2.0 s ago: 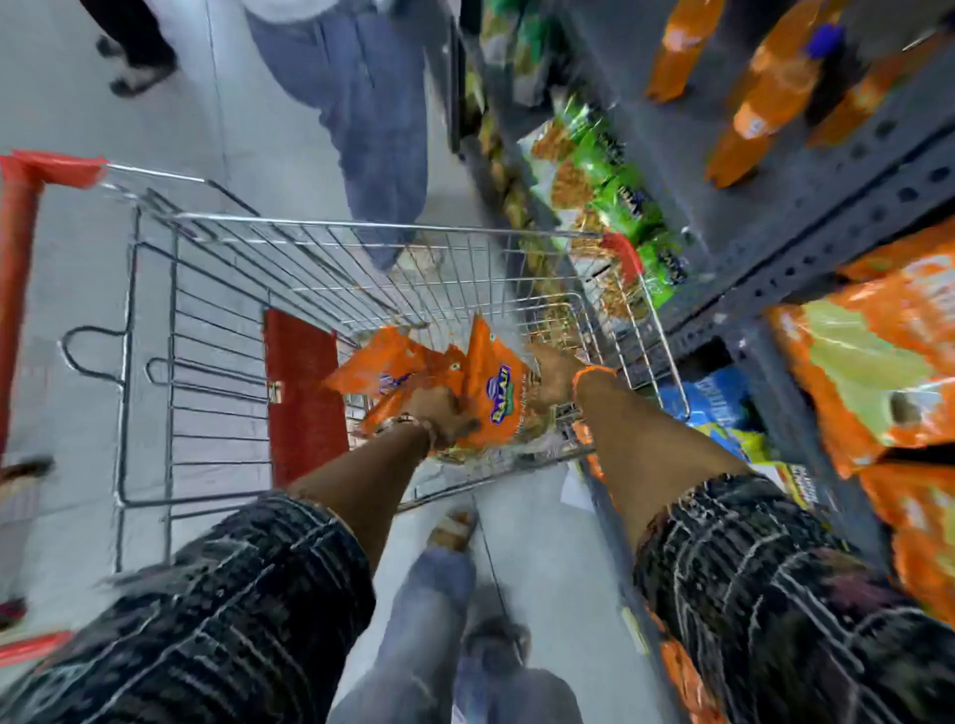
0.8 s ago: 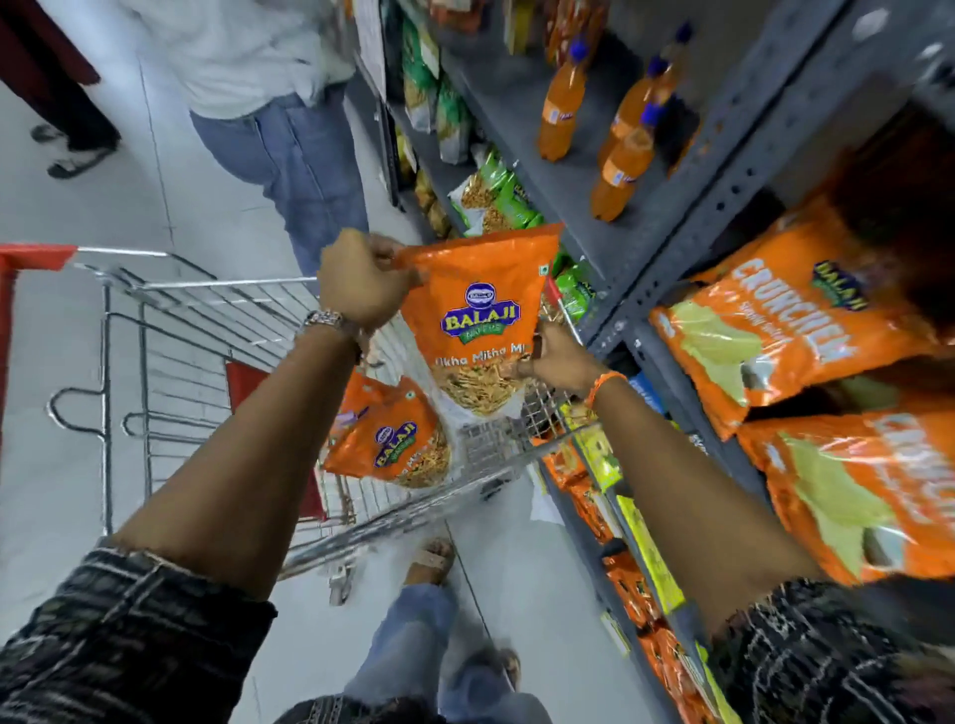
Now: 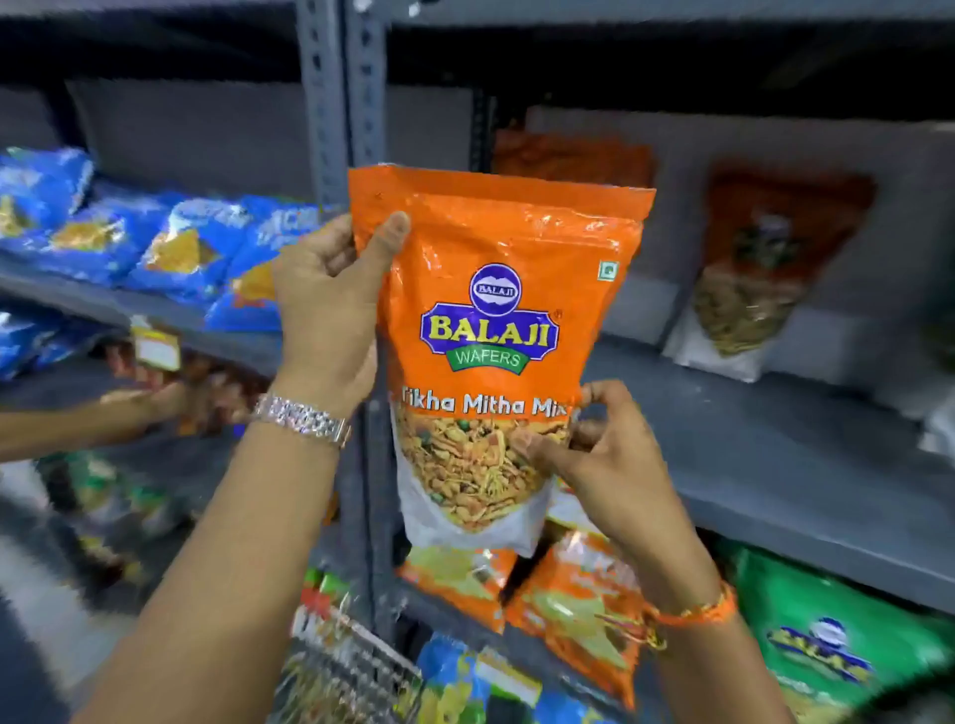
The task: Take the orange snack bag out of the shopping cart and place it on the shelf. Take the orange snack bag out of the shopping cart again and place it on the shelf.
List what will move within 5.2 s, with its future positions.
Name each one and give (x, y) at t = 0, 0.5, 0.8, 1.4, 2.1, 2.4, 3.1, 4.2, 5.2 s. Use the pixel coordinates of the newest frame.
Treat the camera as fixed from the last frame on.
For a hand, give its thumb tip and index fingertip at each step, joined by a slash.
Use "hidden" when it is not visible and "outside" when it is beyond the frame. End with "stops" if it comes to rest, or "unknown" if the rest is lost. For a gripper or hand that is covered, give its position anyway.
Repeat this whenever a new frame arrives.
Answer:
orange Balaji Tikha Mitha Mix bag: (489, 358) (722, 288) (754, 279) (767, 287) (804, 340) stops
orange Balaji Tikha Mitha Mix bag: outside outside outside outside outside outside outside (225, 646) (644, 301)
left hand: (403, 230)/(407, 228) (688, 155)/(680, 164) (707, 171)/(688, 199) (741, 179)/(719, 197) (600, 266)/(559, 221) (317, 437)/(286, 400) outside (157, 639)/(148, 638) (597, 141)/(583, 137)
right hand: (516, 438)/(560, 410) (739, 348)/(792, 331) (771, 327)/(815, 311) (772, 333)/(826, 321) (616, 336)/(695, 277) (391, 458)/(433, 376) outside (289, 575)/(287, 591) (787, 192)/(761, 204)

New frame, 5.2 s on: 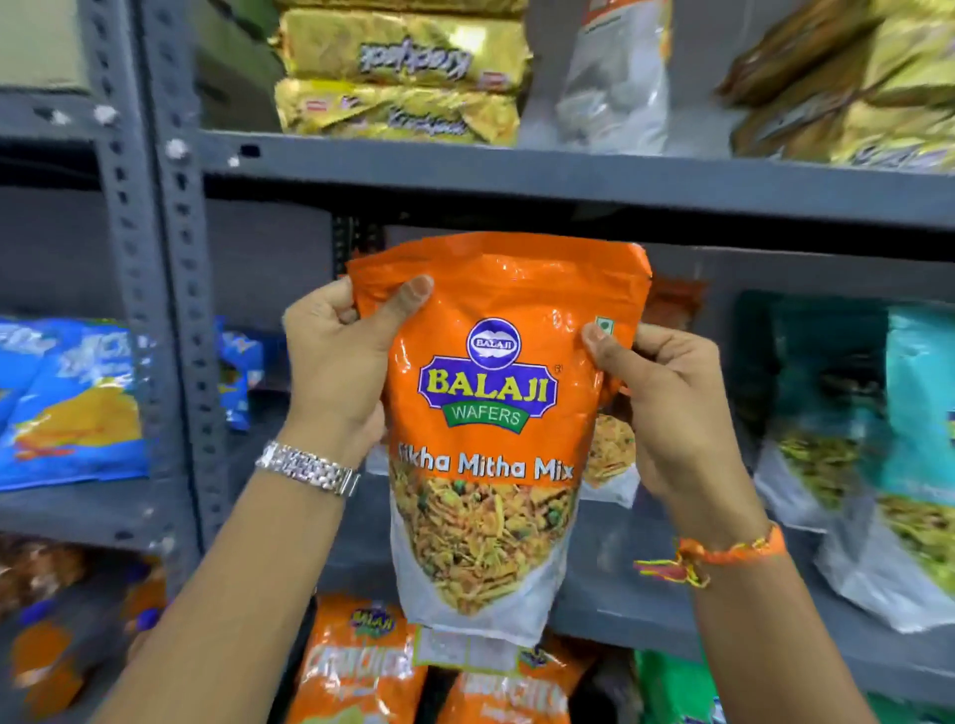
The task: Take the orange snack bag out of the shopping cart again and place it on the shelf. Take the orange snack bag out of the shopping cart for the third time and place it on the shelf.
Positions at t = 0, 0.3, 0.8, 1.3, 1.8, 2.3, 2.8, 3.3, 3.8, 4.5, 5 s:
orange Balaji Tikha Mitha Mix bag: (489, 436) (566, 396) (564, 408) (568, 407) (558, 403) stops
orange Balaji Tikha Mitha Mix bag: outside outside outside outside outside outside outside outside outside (236, 659) (676, 499)
left hand: (429, 286)/(416, 281) (514, 278)/(503, 273) (518, 303)/(510, 301) (472, 324)/(442, 298) (179, 547)/(149, 508) outside outside outside outside (190, 503)/(190, 521) (582, 376)/(589, 378)
right hand: (595, 328)/(577, 338) (651, 309)/(635, 317) (636, 331)/(625, 343) (633, 339)/(693, 303) (307, 556)/(357, 456) outside outside outside outside outside/(316, 678) (692, 622)/(687, 548)

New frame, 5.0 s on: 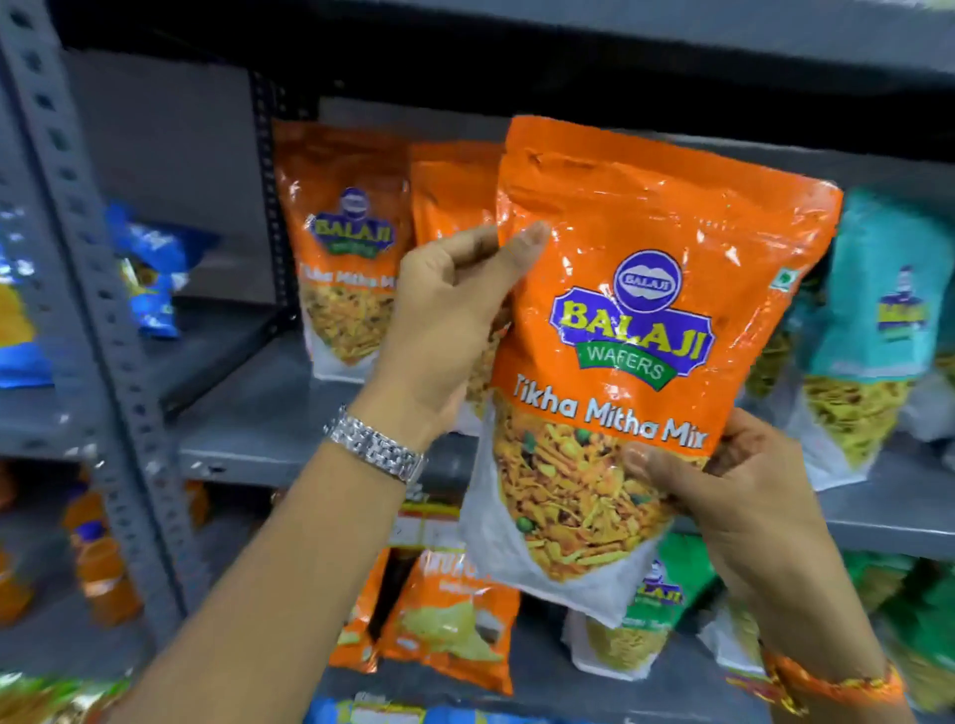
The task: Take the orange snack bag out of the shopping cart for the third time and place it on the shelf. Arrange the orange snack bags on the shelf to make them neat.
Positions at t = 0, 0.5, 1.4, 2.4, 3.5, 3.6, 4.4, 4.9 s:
orange Balaji Tikha Mitha Mix bag: (455, 224) (455, 224) (455, 224) (455, 224) (490, 295) (457, 293) (326, 288) (330, 284)
orange Balaji Tikha Mitha Mix bag: (627, 366) (728, 328) (712, 327) stops
orange Balaji Tikha Mitha Mix bag: (346, 251) (346, 251) (346, 251) (358, 254) (453, 210) stops
left hand: (536, 245)/(544, 250) (664, 298)/(655, 268) (315, 318)/(291, 293) (345, 325)/(318, 283) (479, 402)/(431, 317) (455, 400)/(403, 321) (317, 403)/(275, 308) (317, 398)/(268, 318)
right hand: (633, 478)/(633, 419) (736, 384)/(740, 345) (414, 401)/(444, 320) (357, 339)/(425, 290) (486, 390)/(538, 350) (464, 391)/(517, 356) (345, 396)/(402, 360) (344, 392)/(400, 358)

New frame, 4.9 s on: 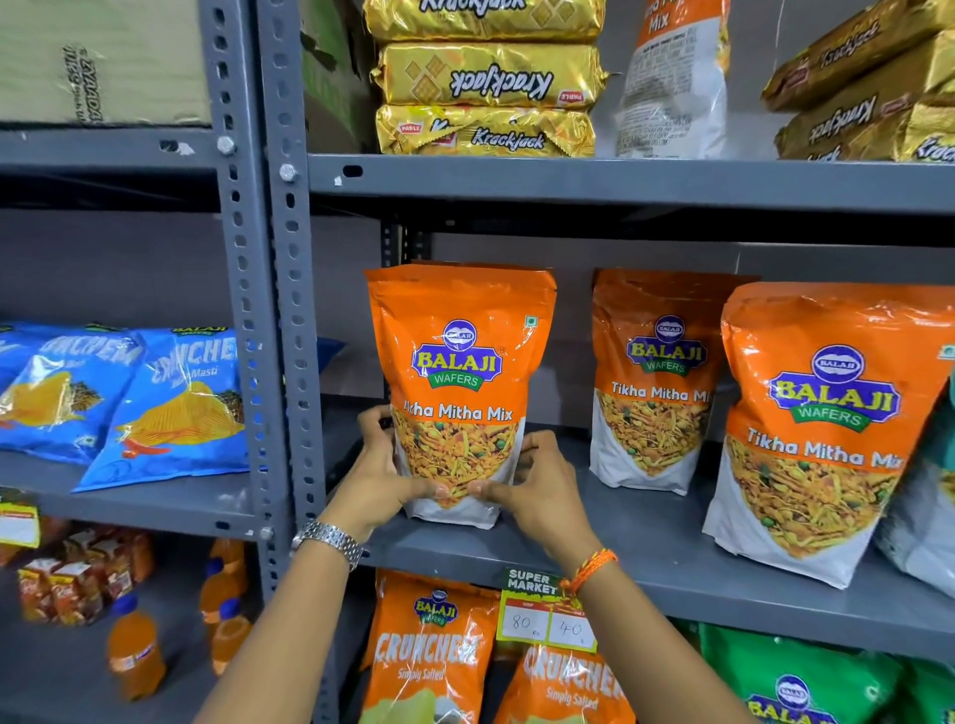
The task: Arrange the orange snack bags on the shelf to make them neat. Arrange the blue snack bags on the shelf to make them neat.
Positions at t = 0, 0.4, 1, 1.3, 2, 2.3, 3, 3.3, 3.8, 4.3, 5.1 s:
orange Balaji Tikha Mitha Mix bag: (657, 381) (657, 381) (655, 381) (655, 379) (756, 384) stops
orange Balaji Tikha Mitha Mix bag: (824, 430) (824, 430) (824, 430) (824, 430) (824, 430) (819, 426) (691, 418) (679, 418) (665, 414) (667, 411) (618, 400)
teal Balaji Khatta Mitha Mix bag: (928, 493) (928, 493) (928, 493) (928, 493) (928, 493) (928, 493) (928, 493) (928, 493) (928, 493) (928, 493) outside
left hand: (442, 493)/(401, 421) (487, 460)/(439, 400) (635, 426)/(612, 392) (642, 425)/(617, 390) (722, 506)/(680, 428) (784, 539)/(728, 460) (682, 531)/(638, 456) (680, 533)/(645, 451) (675, 528)/(642, 449) (693, 534)/(650, 450) outside/(932, 503)
right hand: (468, 488)/(513, 456) (550, 474)/(609, 440) (607, 457)/(705, 446) (615, 453)/(706, 446) (804, 516)/(868, 487) (827, 507)/(853, 478) (712, 516)/(751, 483) (703, 510)/(745, 481) (762, 403)/(761, 391) (783, 332)/(790, 327) outside

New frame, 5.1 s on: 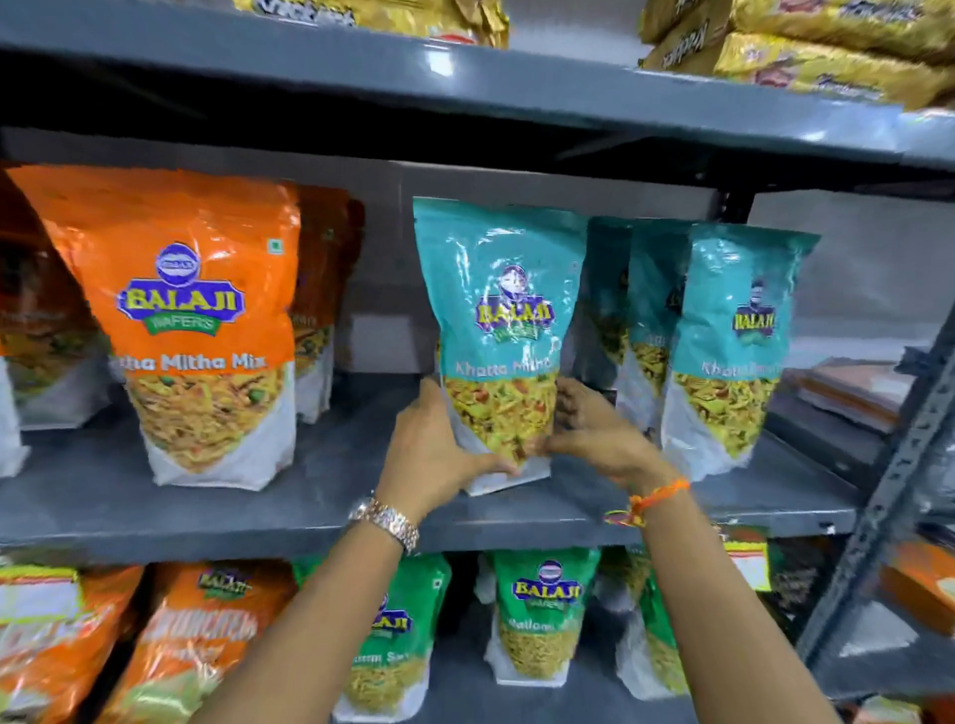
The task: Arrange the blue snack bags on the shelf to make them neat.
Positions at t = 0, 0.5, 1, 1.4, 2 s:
left hand: (521, 470)/(457, 411) (492, 467)/(464, 384) (619, 487)/(589, 407) (739, 466)/(665, 396) (710, 458)/(666, 393)
right hand: (534, 457)/(536, 402) (508, 457)/(545, 410) (737, 416)/(780, 397) (734, 430)/(740, 395) (745, 436)/(763, 397)

